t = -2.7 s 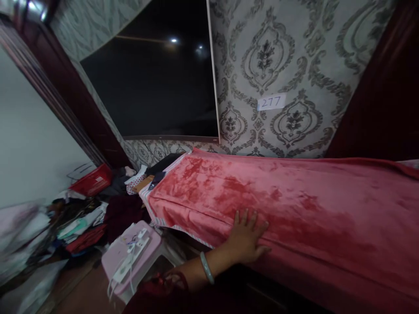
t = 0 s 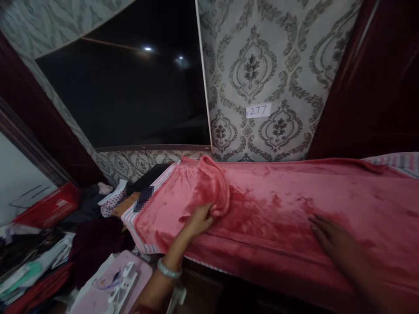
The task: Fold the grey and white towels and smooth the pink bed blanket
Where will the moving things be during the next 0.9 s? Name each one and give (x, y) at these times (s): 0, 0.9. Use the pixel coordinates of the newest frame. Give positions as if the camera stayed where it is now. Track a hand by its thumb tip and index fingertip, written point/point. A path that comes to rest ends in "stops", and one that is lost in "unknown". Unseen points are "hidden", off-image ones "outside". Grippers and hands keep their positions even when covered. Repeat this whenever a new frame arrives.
left hand: (212, 214)/(215, 210) (209, 223)/(215, 213)

